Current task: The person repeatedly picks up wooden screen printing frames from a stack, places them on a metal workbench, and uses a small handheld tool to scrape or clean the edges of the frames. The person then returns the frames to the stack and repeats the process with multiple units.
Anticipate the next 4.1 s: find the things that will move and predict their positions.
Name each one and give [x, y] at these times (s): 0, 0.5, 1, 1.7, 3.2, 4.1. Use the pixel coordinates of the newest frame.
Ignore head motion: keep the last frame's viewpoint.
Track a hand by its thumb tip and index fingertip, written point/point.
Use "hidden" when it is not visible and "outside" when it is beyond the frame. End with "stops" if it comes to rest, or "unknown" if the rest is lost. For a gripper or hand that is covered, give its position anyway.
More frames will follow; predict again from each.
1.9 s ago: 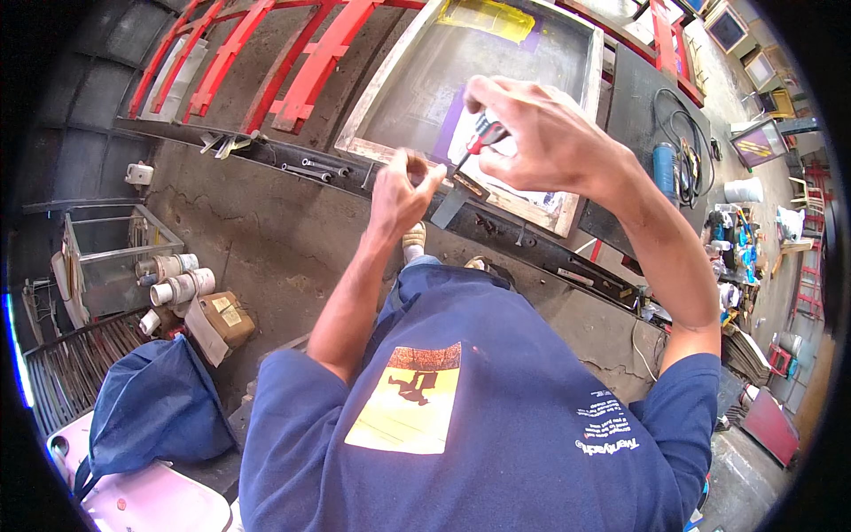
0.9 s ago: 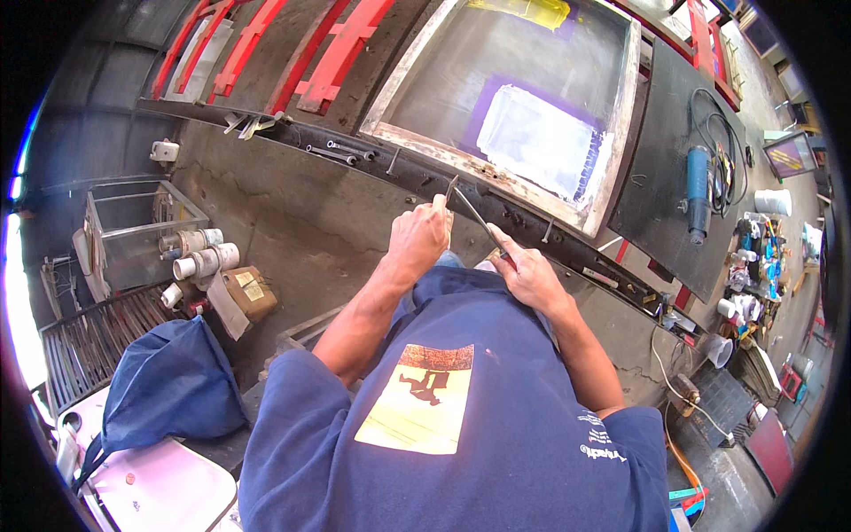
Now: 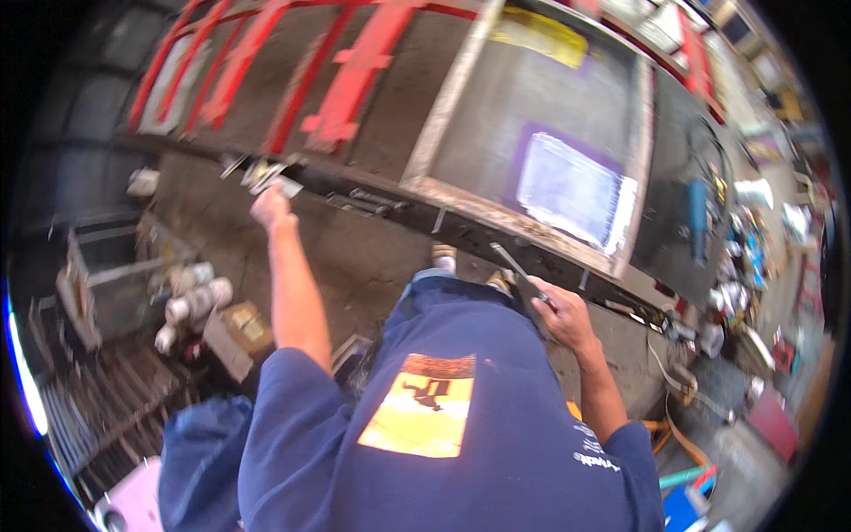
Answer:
red and black handled screwdriver: [529, 281] [518, 263] [545, 270] hidden hidden hidden
worn wooden screen frame with yellow and white patches: [548, 130] [548, 130] [550, 118] [716, 205] [607, 400] [604, 419]
T-shaped metal bracket: [277, 182] [294, 164] [287, 177] hidden hidden hidden
left hand: [278, 180]/[279, 183] [290, 146]/[284, 160] [424, 121]/[420, 136] [554, 130]/[537, 133] [652, 408]/[653, 405] [640, 446]/[640, 440]
right hand: [537, 302]/[533, 277] [526, 275]/[520, 259] [608, 248]/[620, 241] [616, 368]/[604, 348] [567, 433]/[572, 427] [574, 449]/[581, 439]

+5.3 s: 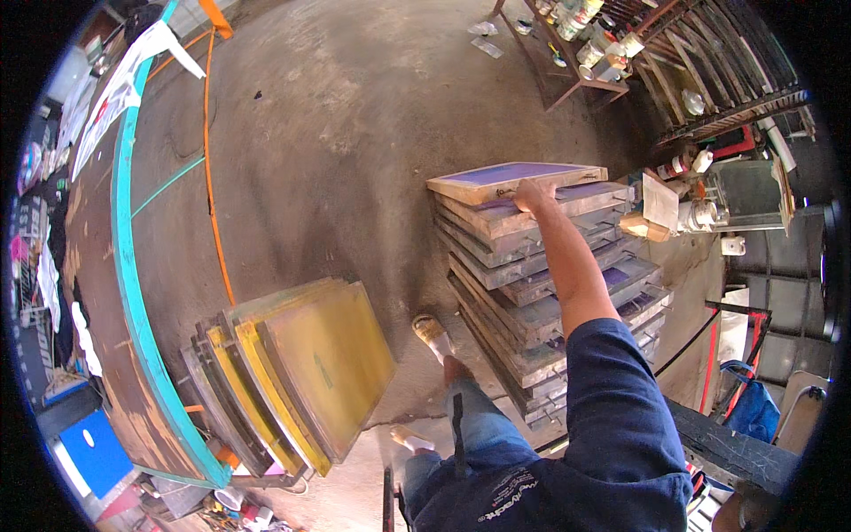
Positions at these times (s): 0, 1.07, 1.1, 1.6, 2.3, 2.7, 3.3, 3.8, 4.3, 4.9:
wooden screen frame with purple mesh and blue patch: [516, 178] [519, 166] [512, 168] [509, 161] [399, 76] hidden hidden outside outside outside
left hand: [363, 460]/[373, 464] [365, 468]/[374, 473] [366, 470]/[374, 475] [392, 504]/[401, 507] [403, 486]/[403, 485] outside unknown
right hand: [510, 192]/[525, 186] [556, 131]/[559, 141] [557, 133]/[557, 142] [552, 136]/[556, 144] outside unknown

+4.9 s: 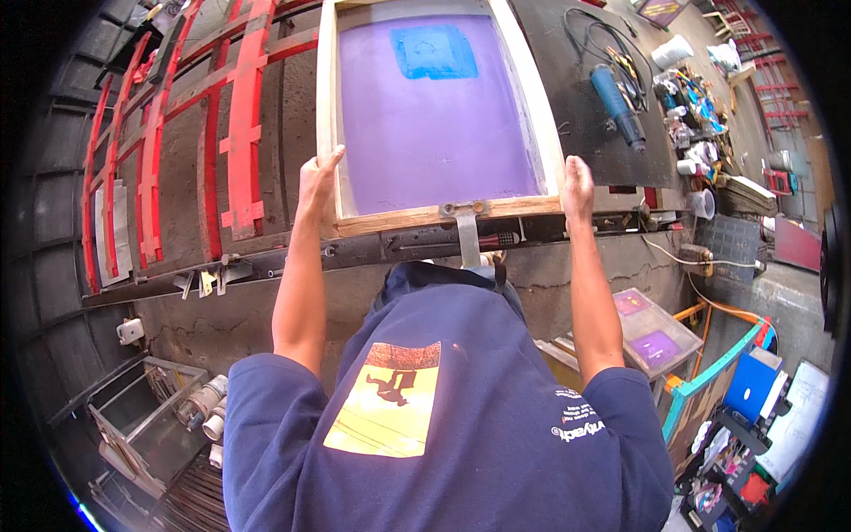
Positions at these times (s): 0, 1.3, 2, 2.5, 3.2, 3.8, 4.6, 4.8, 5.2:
red and black handled screwdriver: [465, 242] [493, 239] [591, 284] [541, 172] [526, 190] [517, 196] [490, 154] [500, 186] [493, 202]
wooden screen frame with purple mesh and blue patch: [436, 109] [428, 118] [413, 120] stops
left hand: [341, 149]/[339, 160] [315, 182]/[319, 191] [422, 195]/[435, 180] [511, 203]/[518, 200] [498, 211]/[509, 214] [517, 215]/[515, 201] [504, 176]/[500, 158] [513, 205]/[508, 186] [509, 219]/[512, 196]
right hand: [571, 159]/[572, 159] [509, 251]/[514, 230] [640, 292]/[632, 281] [551, 146]/[574, 143] [521, 174]/[557, 177] [528, 209]/[538, 179] [493, 174]/[540, 154] [507, 158]/[551, 139] [507, 218]/[505, 183]

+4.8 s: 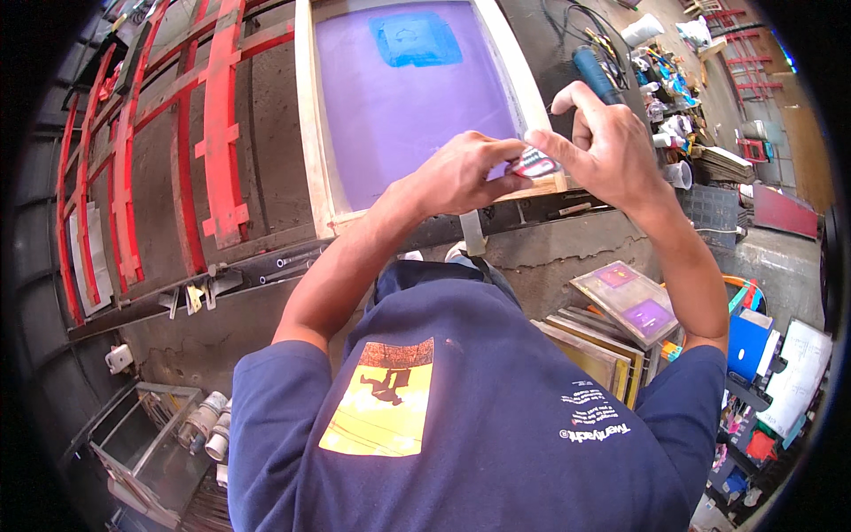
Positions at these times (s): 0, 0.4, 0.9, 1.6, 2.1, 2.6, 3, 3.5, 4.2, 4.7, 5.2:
red and black handled screwdriver: [521, 166] [517, 183] [533, 173] [532, 178] [531, 172] [525, 164] [520, 171] [531, 166] [531, 165] [539, 153] [557, 154]
left hand: [525, 186]/[518, 167] [525, 199]/[524, 177] [523, 196]/[533, 163] [540, 192]/[534, 177] [551, 198]/[539, 179] [529, 188]/[523, 169] [531, 198]/[528, 176] [538, 189]/[526, 170] [529, 190]/[538, 161] [537, 174]/[531, 148] [564, 182]/[550, 155]
right hand: [528, 138]/[563, 119] [527, 198]/[525, 164] [536, 180]/[551, 154] [554, 192]/[553, 161] [551, 187]/[545, 155] [536, 178]/[539, 141] [530, 187]/[532, 150] [535, 177]/[547, 139] [538, 170]/[543, 143] [537, 167]/[551, 134] [553, 164]/[559, 136]

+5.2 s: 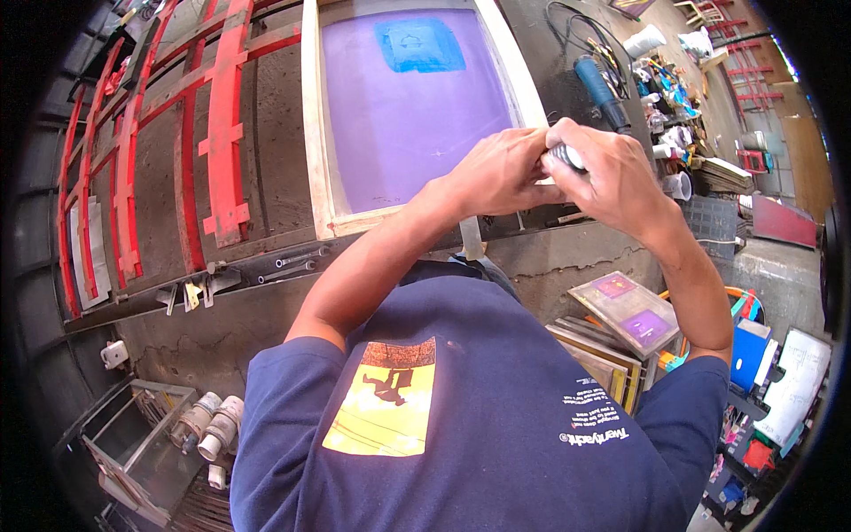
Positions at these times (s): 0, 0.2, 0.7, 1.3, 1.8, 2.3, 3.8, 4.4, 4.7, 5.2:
red and black handled screwdriver: [556, 158] [549, 162] [553, 162] [574, 181] [528, 203] [543, 182] [494, 162] [492, 158] [496, 174] [487, 168]
left hand: [563, 186]/[549, 159] [551, 184]/[540, 159] [498, 194]/[491, 172] [482, 198]/[475, 196] [418, 247]/[413, 243] [340, 267]/[332, 261] [469, 191]/[470, 187] [463, 191]/[466, 183] [459, 187]/[464, 163] [487, 189]/[480, 176]
right hand: [551, 167]/[558, 140] [557, 173]/[565, 142] [564, 168]/[563, 135] [589, 177]/[594, 156] [558, 194]/[547, 184] [575, 178]/[565, 171] [487, 153]/[510, 142] [494, 150]/[508, 133] [494, 184]/[513, 154] [502, 189]/[493, 149]

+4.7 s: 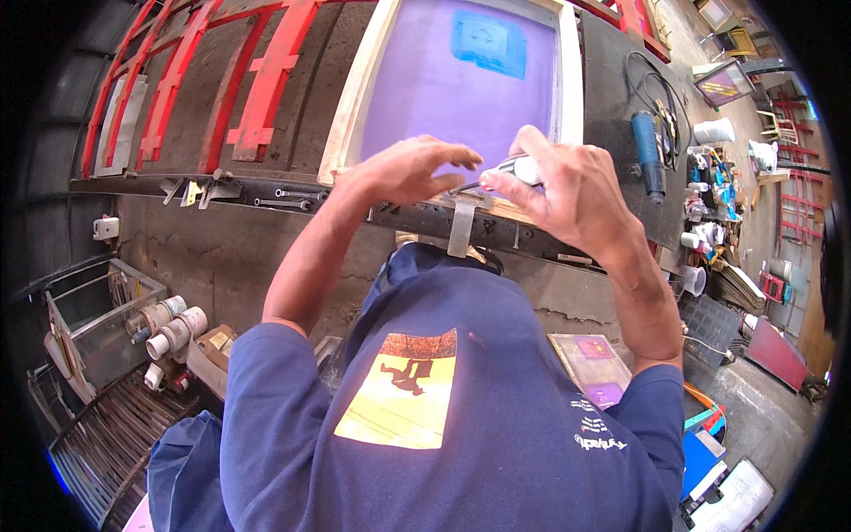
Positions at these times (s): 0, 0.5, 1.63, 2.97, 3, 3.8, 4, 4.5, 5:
red and black handled screwdriver: [500, 174] [495, 166] [478, 136] [484, 154] [480, 162] [491, 154] [487, 140] [498, 147] [492, 149]
left hand: [467, 180]/[481, 160] [490, 188]/[488, 173] [495, 162]/[475, 151] [500, 179]/[492, 168] [502, 183]/[492, 172] [488, 180]/[491, 155] [491, 166]/[477, 135] [507, 169]/[494, 141] [503, 164]/[477, 143]
right hand: [494, 182]/[525, 162] [499, 189]/[504, 147] [464, 155]/[484, 125] [487, 166]/[493, 135] [486, 168]/[489, 136] [499, 159]/[501, 129] [492, 152]/[501, 123] [508, 154]/[506, 122] [503, 164]/[508, 131]

